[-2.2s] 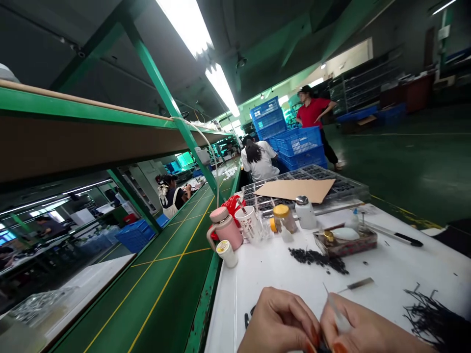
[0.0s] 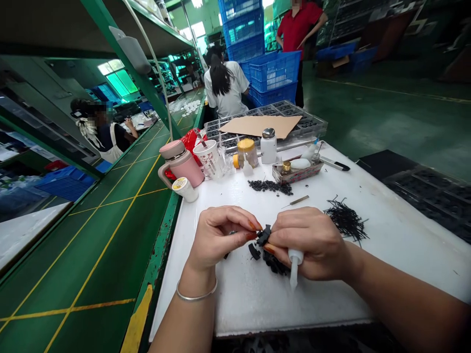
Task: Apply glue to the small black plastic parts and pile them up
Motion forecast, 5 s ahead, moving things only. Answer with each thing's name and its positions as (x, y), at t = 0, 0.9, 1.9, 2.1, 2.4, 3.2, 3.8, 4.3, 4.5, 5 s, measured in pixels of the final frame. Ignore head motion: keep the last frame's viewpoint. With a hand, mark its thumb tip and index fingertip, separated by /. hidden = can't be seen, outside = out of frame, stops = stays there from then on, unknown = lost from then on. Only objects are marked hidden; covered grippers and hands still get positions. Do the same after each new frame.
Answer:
small white glue bottle: (295, 259) (286, 245) (291, 227) (292, 229) (294, 236) (295, 241) (297, 238) (297, 219) stops
small black plastic part: (263, 235) (264, 224) (266, 217) (268, 217) (269, 219) (269, 222) (270, 220) (270, 213) stops
left hand: (256, 239)/(255, 233) (263, 234)/(262, 214) (265, 221)/(262, 217) (264, 220)/(261, 217) (263, 223)/(263, 217) (267, 228)/(267, 221) (266, 225)/(267, 221) (266, 220)/(266, 221) stops
right hand: (270, 245)/(274, 254) (269, 233)/(274, 243) (271, 225)/(282, 229) (277, 224)/(285, 231) (275, 226)/(282, 234) (270, 233)/(281, 238) (272, 229)/(282, 236) (268, 221)/(283, 223) stops

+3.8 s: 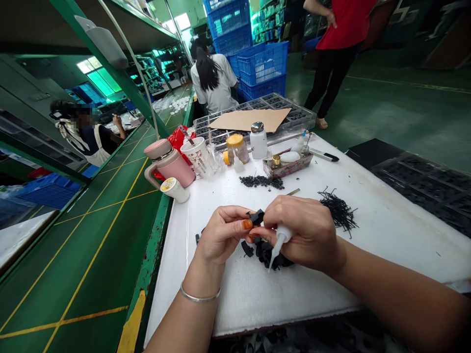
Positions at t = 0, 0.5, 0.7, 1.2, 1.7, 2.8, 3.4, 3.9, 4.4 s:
small white glue bottle: (283, 234) (284, 215) (283, 213) (283, 213) (280, 211) (275, 212) (281, 231) (275, 233) (274, 231)
small black plastic part: (257, 218) (258, 210) (258, 209) (257, 209) (256, 206) (253, 211) (259, 218) (259, 217) (259, 214)
right hand: (258, 227)/(270, 233) (256, 218)/(270, 220) (256, 214)/(270, 219) (255, 215)/(271, 218) (252, 218)/(254, 201) (251, 218)/(249, 210) (262, 221)/(261, 227) (267, 223)/(271, 232) (268, 219)/(273, 232)

